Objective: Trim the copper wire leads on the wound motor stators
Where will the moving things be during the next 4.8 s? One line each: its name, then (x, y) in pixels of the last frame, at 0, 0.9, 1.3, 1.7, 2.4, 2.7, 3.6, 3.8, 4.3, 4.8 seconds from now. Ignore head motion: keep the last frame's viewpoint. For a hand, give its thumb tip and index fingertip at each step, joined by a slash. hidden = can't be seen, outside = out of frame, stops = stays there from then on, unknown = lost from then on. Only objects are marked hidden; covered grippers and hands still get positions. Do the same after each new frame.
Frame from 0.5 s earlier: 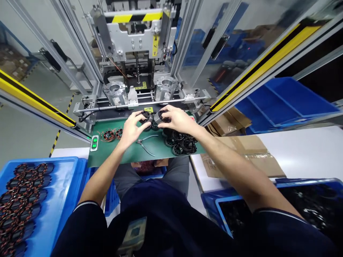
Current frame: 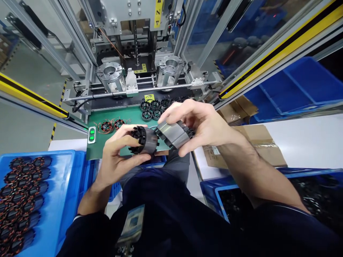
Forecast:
unwound black and steel stator core: (175, 133) (179, 143) (172, 134) (168, 131) (175, 55) (174, 56) (174, 58) (173, 58) (173, 58) (172, 67)
unwound black and steel stator core: (144, 141) (150, 154) (152, 149) (149, 150) (131, 162) (129, 166) (128, 165) (126, 166) (125, 163) (125, 151)
left hand: (151, 156)/(142, 152) (158, 173)/(150, 164) (159, 166)/(150, 159) (156, 166)/(146, 159) (128, 160)/(128, 159) (127, 162)/(128, 162) (123, 162)/(125, 159) (121, 161)/(124, 160) (118, 160)/(122, 158) (113, 149)/(120, 144)
right hand: (183, 159)/(164, 122) (201, 174)/(176, 139) (181, 150)/(160, 124) (178, 146)/(157, 122) (170, 68)/(170, 51) (169, 71)/(168, 55) (171, 68)/(170, 56) (176, 68)/(169, 55) (174, 69)/(171, 53) (169, 87)/(167, 63)

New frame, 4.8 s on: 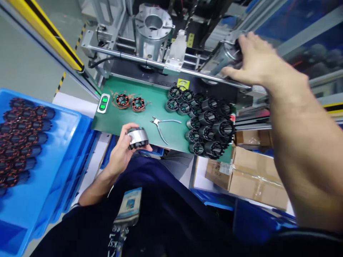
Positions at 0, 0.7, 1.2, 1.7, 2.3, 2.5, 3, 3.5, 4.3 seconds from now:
unwound black and steel stator core: (138, 138) (155, 144) (144, 128) (157, 8) (155, 11) (154, 12) (152, 17) (151, 21) (151, 21)
left hand: (128, 135)/(135, 129) (145, 139)/(153, 121) (138, 129)/(134, 112) (129, 121)/(128, 118) (129, 120)/(129, 121) (129, 120)/(129, 121) (129, 120)/(129, 121) (125, 119)/(124, 118) (124, 116)/(117, 108)
right hand: (218, 77)/(238, 39) (157, 161)/(153, 137) (142, 135)/(153, 128) (148, 31)/outside (150, 38)/(153, 14) (147, 37)/(151, 12) outside/(122, 10) unknown

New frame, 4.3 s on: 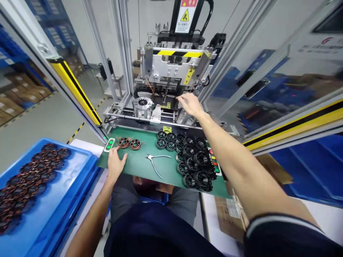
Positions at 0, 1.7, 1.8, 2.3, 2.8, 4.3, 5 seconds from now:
copper-wound motor stator: (124, 143) (110, 150) (110, 151) (111, 153) (102, 186) (140, 196) (145, 196)
left hand: (125, 153)/(120, 147) (119, 150)/(108, 144) (119, 151)/(107, 143) (119, 153)/(108, 144) (117, 185)/(108, 176) (141, 194)/(143, 190) (151, 213)/(153, 192)

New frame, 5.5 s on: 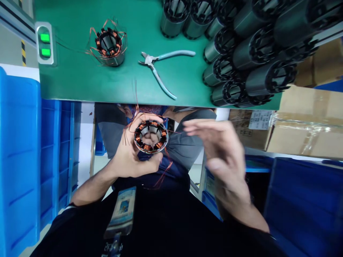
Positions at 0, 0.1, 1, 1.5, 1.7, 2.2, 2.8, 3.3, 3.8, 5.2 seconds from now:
copper-wound motor stator: (151, 137) (152, 136) (143, 137) (146, 132) (146, 130) (160, 155) (156, 161) (163, 148) (157, 153) (169, 153)
left hand: (166, 158)/(163, 125) (163, 156)/(161, 122) (164, 155)/(156, 130) (157, 154)/(154, 121) (159, 153)/(155, 118) (173, 176)/(170, 135) (170, 180)/(171, 152) (181, 169)/(171, 137) (174, 172)/(168, 141) (135, 165)/(145, 170)
right hand: (195, 165)/(187, 135) (201, 159)/(194, 142) (184, 154)/(176, 141) (177, 143)/(172, 149) (173, 145)/(170, 153) (190, 135)/(181, 139) (186, 154)/(189, 151) (188, 171)/(180, 168) (188, 169)/(184, 156) (174, 164)/(183, 170)

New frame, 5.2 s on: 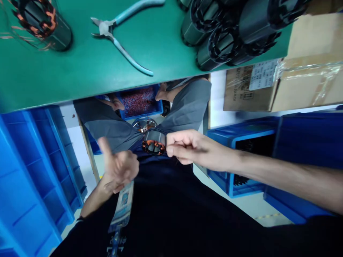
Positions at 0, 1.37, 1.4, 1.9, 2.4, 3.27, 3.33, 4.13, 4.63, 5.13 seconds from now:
copper-wound motor stator: (154, 143) (107, 156) (105, 156) outside (24, 57) stops
copper-wound motor stator: (44, 23) (44, 23) (44, 23) (40, 28) (141, 136) (122, 143) (121, 143) (113, 133) (137, 151) (132, 136)
right hand: (163, 154)/(174, 157) (177, 140)/(186, 153) (170, 130)/(182, 143) (51, 58)/(50, 52) (143, 145)/(138, 147) (149, 146)/(113, 127) (151, 144)/(117, 125) (152, 186)/(141, 189) (151, 153)/(156, 141) (150, 152)/(156, 150)

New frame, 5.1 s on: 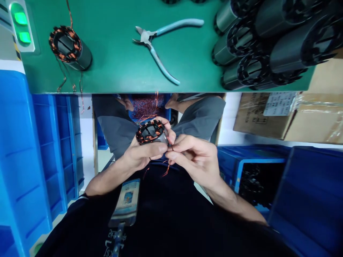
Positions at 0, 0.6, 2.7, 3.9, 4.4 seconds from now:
copper-wound motor stator: (152, 136) (152, 133) (155, 154) (164, 163) (167, 154)
left hand: (167, 149)/(167, 125) (157, 135)/(156, 128) (171, 177)/(161, 143) (179, 185)/(174, 149) (169, 168)/(174, 142)
right hand: (166, 155)/(173, 154) (162, 157)/(168, 154) (185, 168)/(186, 161) (185, 166)/(184, 175) (178, 154)/(184, 162)

